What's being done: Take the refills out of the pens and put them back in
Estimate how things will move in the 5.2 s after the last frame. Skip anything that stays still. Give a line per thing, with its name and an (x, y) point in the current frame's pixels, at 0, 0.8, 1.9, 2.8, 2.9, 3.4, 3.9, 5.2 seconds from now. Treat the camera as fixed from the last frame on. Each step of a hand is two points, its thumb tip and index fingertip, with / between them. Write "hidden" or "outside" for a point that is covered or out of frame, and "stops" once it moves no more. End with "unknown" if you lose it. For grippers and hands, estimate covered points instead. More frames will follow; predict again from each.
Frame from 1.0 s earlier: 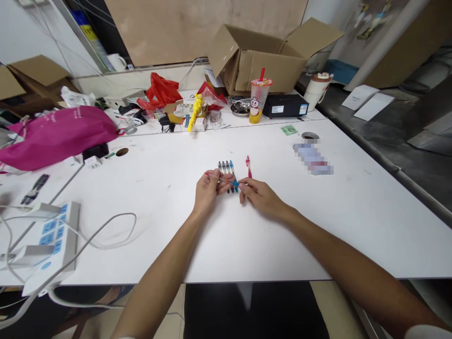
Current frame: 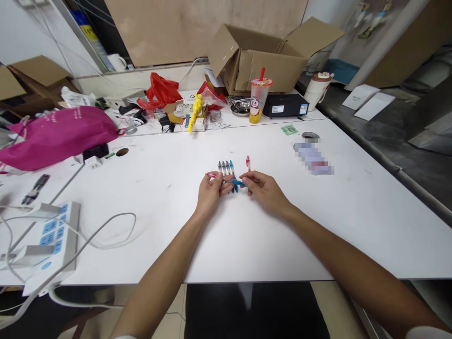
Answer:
pink-topped pen with blue grip: (225, 180) (209, 174) (201, 171) (209, 171) (209, 171) (218, 173) (215, 173) (228, 179)
blue pen grip section: hidden (261, 170) (265, 175) (267, 174) (267, 174) (265, 176) (261, 180) hidden
left hand: (224, 171)/(222, 176) (207, 167)/(207, 172) (201, 165)/(203, 170) (208, 166)/(208, 167) (209, 166)/(208, 168) (219, 169)/(217, 170) (216, 168)/(213, 170) (228, 174)/(223, 175)
right hand: (242, 182)/(240, 181) (266, 160)/(264, 175) (248, 176)/(249, 179) (249, 176)/(249, 176) (250, 176)/(249, 176) (249, 174)/(249, 185) (247, 178)/(244, 179) (243, 184)/(243, 187)

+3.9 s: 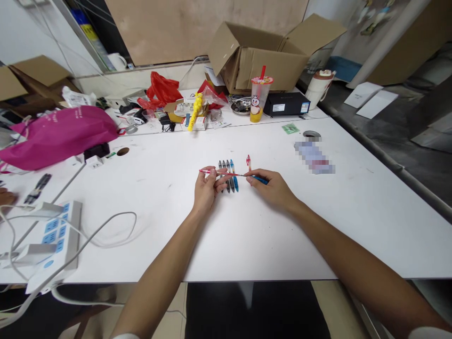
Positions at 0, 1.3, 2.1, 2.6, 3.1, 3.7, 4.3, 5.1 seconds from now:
pink-topped pen with blue grip: (215, 172) (229, 178) (228, 178) (222, 183) (241, 169) (239, 173) stops
pink pen: (249, 166) (249, 166) (249, 166) (249, 166) (249, 166) (249, 166) (252, 168) (230, 177)
left hand: (216, 167)/(213, 169) (228, 173)/(223, 174) (225, 173)/(216, 167) (219, 170)/(210, 165) (213, 167)/(214, 175) (212, 170)/(213, 178) (217, 192)/(214, 190) (225, 172)/(225, 172)
right hand: (248, 177)/(245, 178) (244, 184)/(244, 186) (242, 184)/(241, 186) (240, 195)/(236, 186) (242, 191)/(235, 184) (242, 191)/(237, 187) (253, 184)/(252, 187) (241, 184)/(237, 197)

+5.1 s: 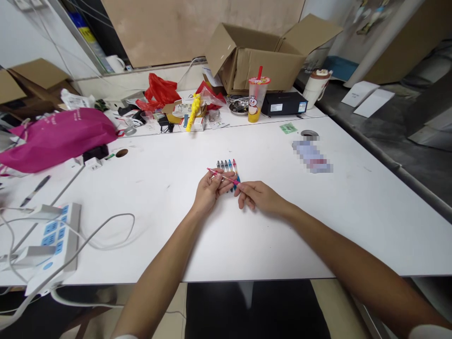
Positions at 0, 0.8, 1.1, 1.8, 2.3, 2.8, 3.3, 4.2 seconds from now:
pink pen: (225, 177) (229, 178) (229, 178) (211, 173) (212, 173) (209, 172) (209, 172) (214, 173)
pink pen grip section: hidden hidden hidden (262, 168) (261, 174) (264, 173) (265, 173) (259, 181)
left hand: (223, 172)/(223, 172) (223, 172)/(223, 173) (223, 172)/(223, 174) (208, 171)/(208, 173) (212, 168)/(210, 172) (207, 169)/(207, 170) (207, 169)/(207, 170) (215, 169)/(213, 171)
right hand: (239, 184)/(236, 197) (241, 183)/(239, 175) (241, 183)/(239, 174) (258, 167)/(257, 170) (247, 177)/(246, 176) (249, 172)/(250, 179) (251, 171)/(252, 179) (246, 182)/(242, 180)

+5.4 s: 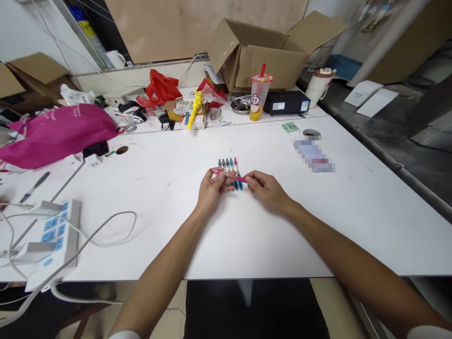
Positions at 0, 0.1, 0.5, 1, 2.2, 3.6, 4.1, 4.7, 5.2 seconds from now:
pink-topped pen with blue grip: (237, 172) (237, 172) (237, 172) (237, 172) (237, 172) (237, 172) (237, 172) (242, 168) (224, 177)
pink pen: (229, 176) (230, 177) (229, 176) (229, 176) (240, 171) (244, 171) (246, 171) (245, 165) (245, 165)
left hand: (226, 172)/(224, 172) (226, 171)/(224, 172) (225, 170)/(223, 172) (226, 171)/(223, 172) (218, 168)/(217, 169) (211, 169)/(206, 184) (211, 171)/(211, 180) (215, 175)/(218, 175) (215, 166)/(218, 167)
right hand: (245, 181)/(244, 183) (244, 182)/(243, 181) (245, 179)/(244, 182) (243, 183)/(242, 188) (242, 185)/(257, 196) (248, 187)/(239, 174) (244, 191)/(237, 172) (245, 179)/(239, 174) (242, 185)/(233, 177)

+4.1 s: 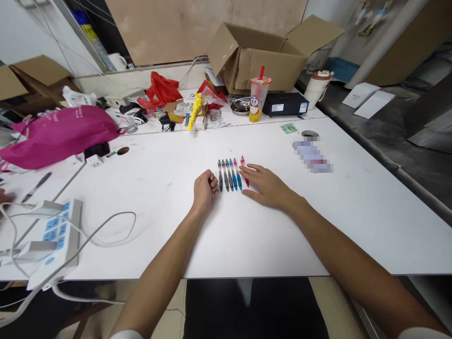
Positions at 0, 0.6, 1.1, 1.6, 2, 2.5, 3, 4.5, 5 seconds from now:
pink-topped pen with blue grip: (237, 174) (241, 168) (223, 177) (228, 178) (227, 176) (226, 176) (211, 174) (210, 171) (219, 174)
blue pen grip section: hidden hidden hidden hidden hidden hidden (257, 168) (265, 173) (258, 178)
left hand: (211, 172)/(211, 181) (215, 176)/(218, 175) (215, 167)/(218, 168) (223, 168)/(222, 173) (223, 168)/(223, 174) (219, 166)/(222, 176) (204, 168)/(209, 173) (205, 163)/(209, 170) (218, 165)/(219, 173)
right hand: (244, 191)/(237, 173) (244, 179)/(238, 175) (242, 185)/(232, 178) (239, 185)/(239, 189) (243, 180)/(241, 177) (245, 180)/(241, 181) (254, 169)/(253, 168) (250, 172)/(250, 175) (244, 177)/(244, 180)

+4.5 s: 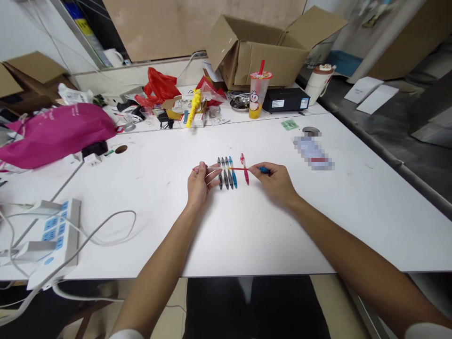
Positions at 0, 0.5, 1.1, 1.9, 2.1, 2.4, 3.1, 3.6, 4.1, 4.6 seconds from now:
pink-topped pen with blue grip: (209, 169) (218, 172) (212, 171) (221, 174) (226, 175) (226, 174) (227, 174) (226, 175) (223, 181) (238, 166)
blue pen grip section: (265, 170) (258, 176) (254, 177) (249, 179) hidden hidden hidden hidden hidden hidden
red pen refill: (237, 169) (237, 174) (227, 174) hidden hidden hidden hidden hidden hidden hidden
left hand: (203, 160)/(209, 168) (217, 163)/(218, 170) (211, 162)/(213, 169) (223, 166)/(223, 170) (227, 170)/(227, 170) (225, 169)/(223, 167) (225, 169)/(221, 171) (223, 169)/(216, 166) (219, 168)/(212, 160) (218, 168)/(216, 163)
right hand: (250, 169)/(249, 173) (243, 175)/(243, 178) (251, 171)/(248, 177) (244, 183)/(240, 176) (243, 180)/(241, 184) (244, 178)/(242, 181) (244, 179)/(242, 181) (241, 182)/(241, 184) (242, 187)/(237, 178) (240, 188)/(233, 178)

